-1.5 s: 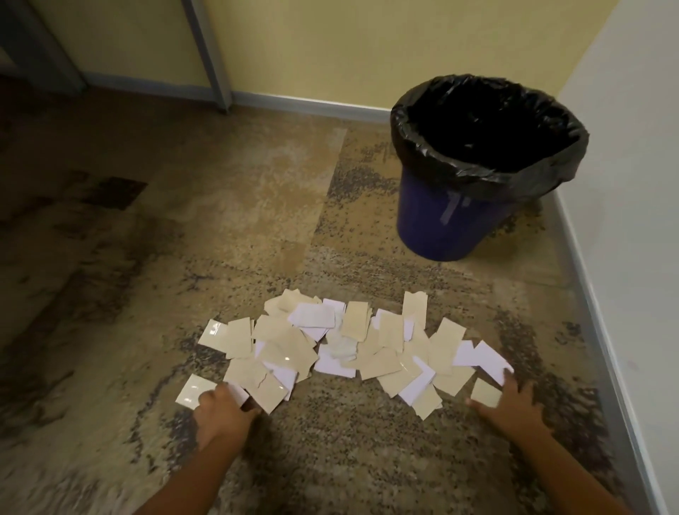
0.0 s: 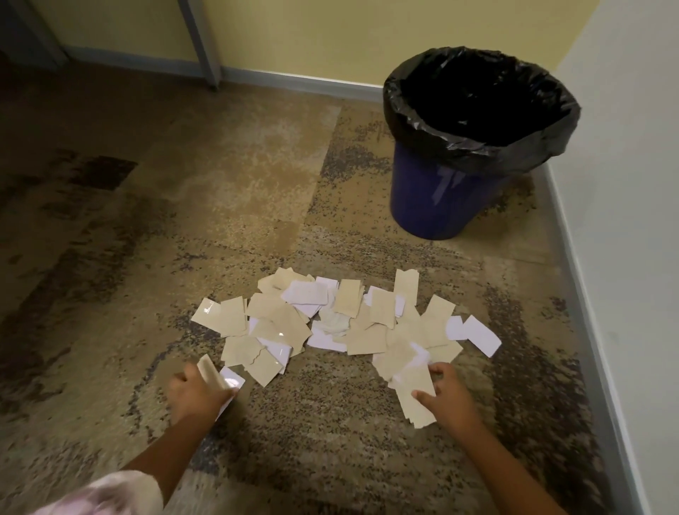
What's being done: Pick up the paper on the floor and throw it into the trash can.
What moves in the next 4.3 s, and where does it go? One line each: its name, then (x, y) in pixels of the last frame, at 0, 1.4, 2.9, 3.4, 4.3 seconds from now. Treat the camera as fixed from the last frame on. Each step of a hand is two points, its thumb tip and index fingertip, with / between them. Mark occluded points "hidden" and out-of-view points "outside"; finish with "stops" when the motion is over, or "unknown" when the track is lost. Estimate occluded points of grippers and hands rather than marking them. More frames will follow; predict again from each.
bunch of beige paper scraps: (416, 391) (522, 116) hidden hidden hidden
bunch of beige and white paper scraps: (217, 379) (188, 320) hidden hidden hidden
bunch of beige and white paper scraps: hidden hidden hidden (392, 369) (357, 380)
left hand: (237, 391)/(192, 370) (179, 316)/(171, 313) (330, 282)/(318, 272) (289, 338)/(262, 306) (303, 403)/(301, 398)
right hand: (413, 393)/(425, 372) (565, 88)/(544, 104) (470, 357)/(475, 347) (413, 353)/(442, 315) (371, 380)/(381, 386)

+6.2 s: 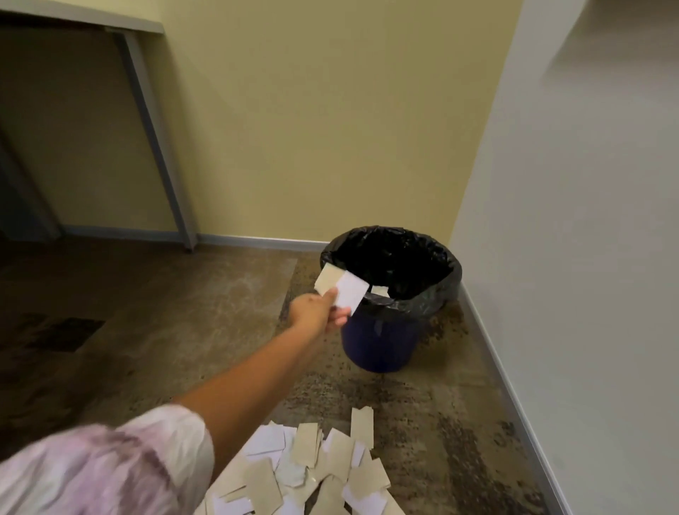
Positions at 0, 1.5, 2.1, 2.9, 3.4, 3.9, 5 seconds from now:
bunch of white and beige paper scraps: hidden outside outside (388, 261) hidden hidden hidden
bunch of beige paper scraps: hidden outside outside (308, 461) (371, 253) hidden hidden
bunch of beige paper scraps: outside outside outside outside (197, 512) (201, 504) outside

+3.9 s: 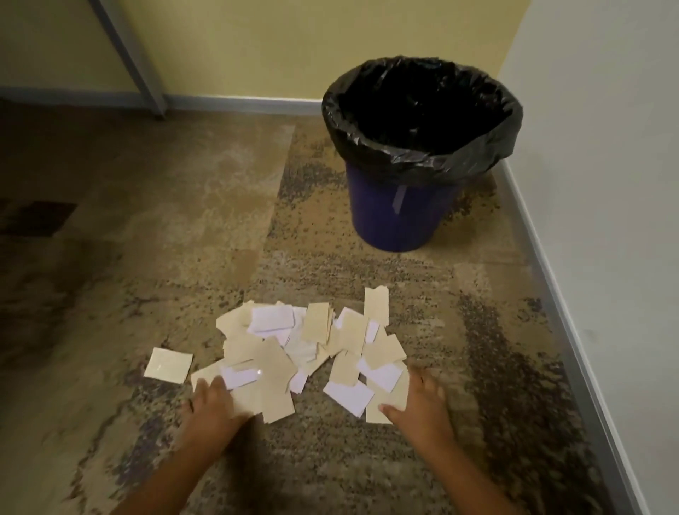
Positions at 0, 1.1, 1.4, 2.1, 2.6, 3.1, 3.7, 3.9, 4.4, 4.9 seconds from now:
bunch of beige paper scraps: (388, 397) (378, 389) (378, 391) (383, 376) (389, 225) hidden hidden hidden hidden hidden
bunch of beige paper scraps: (212, 379) (210, 387) (208, 387) (208, 383) (213, 372) (365, 74) hidden hidden hidden hidden
bunch of beige and white paper scraps: (316, 323) (316, 323) (316, 323) (316, 323) (316, 323) (316, 323) (316, 323) (316, 323) (318, 317) (325, 355)
left hand: (252, 409)/(216, 378) (210, 437)/(216, 420) (217, 422)/(220, 417) (223, 399)/(231, 376) (200, 411)/(193, 408) (348, 116)/(355, 119) (258, 279)/(250, 275) (221, 366)/(211, 361) (205, 344)/(161, 348) (273, 346)/(246, 327)
right hand: (377, 399)/(411, 360) (360, 425)/(374, 362) (357, 427)/(370, 364) (403, 398)/(388, 348) (393, 228)/(404, 212) (517, 165)/(511, 168) (392, 360)/(400, 354) (372, 354)/(381, 346) (304, 326)/(308, 294) (320, 369)/(317, 344)

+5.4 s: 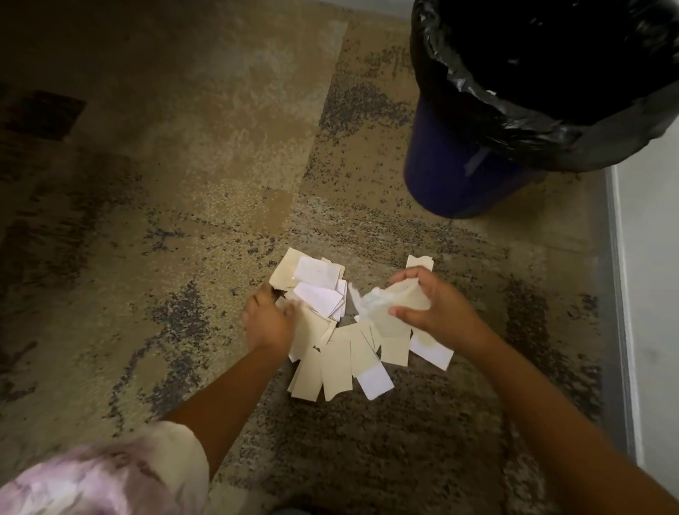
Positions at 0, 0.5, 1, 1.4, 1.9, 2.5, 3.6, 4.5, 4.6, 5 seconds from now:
bunch of beige and white paper scraps: (390, 305) outside hidden hidden hidden hidden hidden hidden hidden hidden
bunch of beige paper scraps: (336, 368) (336, 368) (336, 368) (350, 374) (402, 344) (675, 1) hidden hidden hidden hidden
bunch of beige and white paper scraps: (307, 331) (309, 326) (308, 323) (316, 348) (298, 356) (302, 354) hidden hidden hidden hidden
bunch of white and beige paper scraps: hidden (400, 305) (400, 305) (400, 305) (400, 305) (400, 305) (400, 305) (393, 311) (395, 312) (443, 311)
left hand: (291, 301)/(265, 289) (338, 337)/(288, 294) (306, 331)/(273, 302) (310, 334)/(299, 323) (290, 338)/(283, 334) (285, 339)/(285, 339) (336, 130)/(343, 132) (335, 300)/(317, 298) (329, 302)/(314, 297) (318, 319)/(314, 325)
right hand: (387, 311)/(389, 285) outside (411, 285)/(413, 281) (346, 371)/(367, 350) (407, 344)/(414, 326) outside (454, 359)/(463, 345) (391, 321)/(409, 284) (400, 320)/(412, 290) (443, 322)/(451, 302)

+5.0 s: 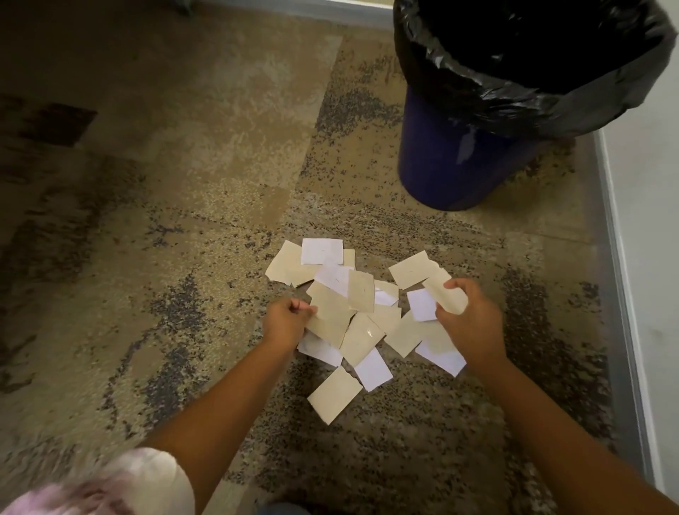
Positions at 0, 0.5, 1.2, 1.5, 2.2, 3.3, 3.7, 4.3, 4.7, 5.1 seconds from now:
bunch of white and beige paper scraps: (437, 295) outside hidden hidden hidden hidden hidden hidden hidden hidden
bunch of beige paper scraps: (329, 313) (329, 260) outside hidden hidden hidden hidden hidden hidden hidden
bunch of beige and white paper scraps: (440, 348) (440, 348) (440, 348) (440, 348) (424, 356) (594, 137) hidden hidden hidden hidden
bunch of beige paper scraps: (334, 395) (334, 395) (334, 395) (334, 395) (338, 391) (371, 358) (370, 354) (407, 201) outside hidden
left hand: (312, 308)/(309, 313) (295, 247)/(299, 247) (406, 2)/outside outside (340, 394)/(313, 378) (360, 352)/(352, 326) (359, 353)/(348, 323) (386, 238)/(386, 230) outside (400, 145)/(392, 157)
right hand: (437, 307)/(445, 286) outside (533, 281)/(509, 290) (462, 319)/(455, 326) (419, 358)/(446, 330) (587, 148)/(579, 152) (574, 146)/(587, 143) (413, 392)/(436, 344) stops

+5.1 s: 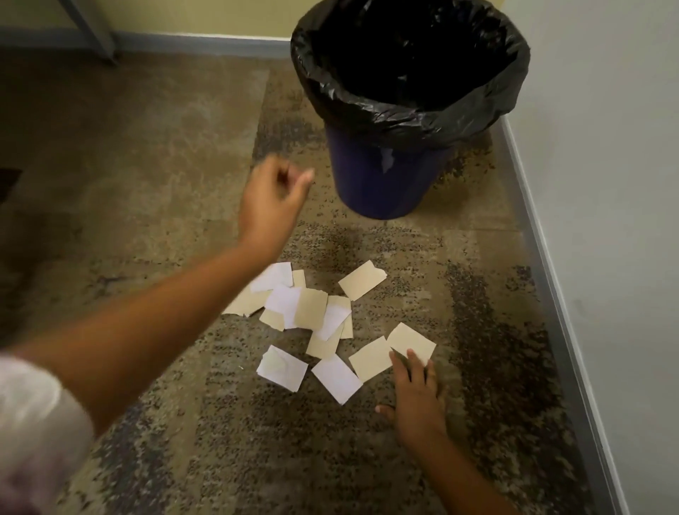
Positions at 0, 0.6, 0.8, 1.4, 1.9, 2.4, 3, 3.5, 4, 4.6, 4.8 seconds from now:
beige paper piece: (411, 343) (411, 350) (415, 306) hidden hidden hidden hidden hidden hidden hidden hidden
white paper piece: (282, 368) (289, 378) (287, 380) (268, 331) outside hidden hidden hidden hidden hidden hidden
beige paper piece: (371, 359) (371, 359) (371, 359) (371, 359) (371, 359) (371, 359) (367, 366) (431, 64) hidden hidden hidden
white paper piece: (336, 378) (336, 378) (336, 378) (336, 378) (336, 378) (336, 378) (342, 381) (325, 375) (308, 169) hidden hidden
left hand: (309, 171)/(302, 182) (283, 373)/(281, 345) (271, 373)/(272, 363) (262, 336)/(252, 352) (350, 15)/(334, 42) (325, 188)/(313, 200) (334, 378)/(314, 356) (306, 373)/(300, 363) (290, 190)/(285, 191) (347, 98)/(316, 82) (299, 239)/(275, 232)
right hand: (375, 398)/(395, 345) (416, 352)/(424, 329) (420, 302)/(420, 296) (441, 158)/(431, 174) (383, 408)/(386, 364) (368, 443)/(390, 366) (382, 364)/(367, 334) (428, 67)/(440, 46) (380, 310)/(398, 276) (380, 400)/(395, 337) (377, 382)/(384, 333)

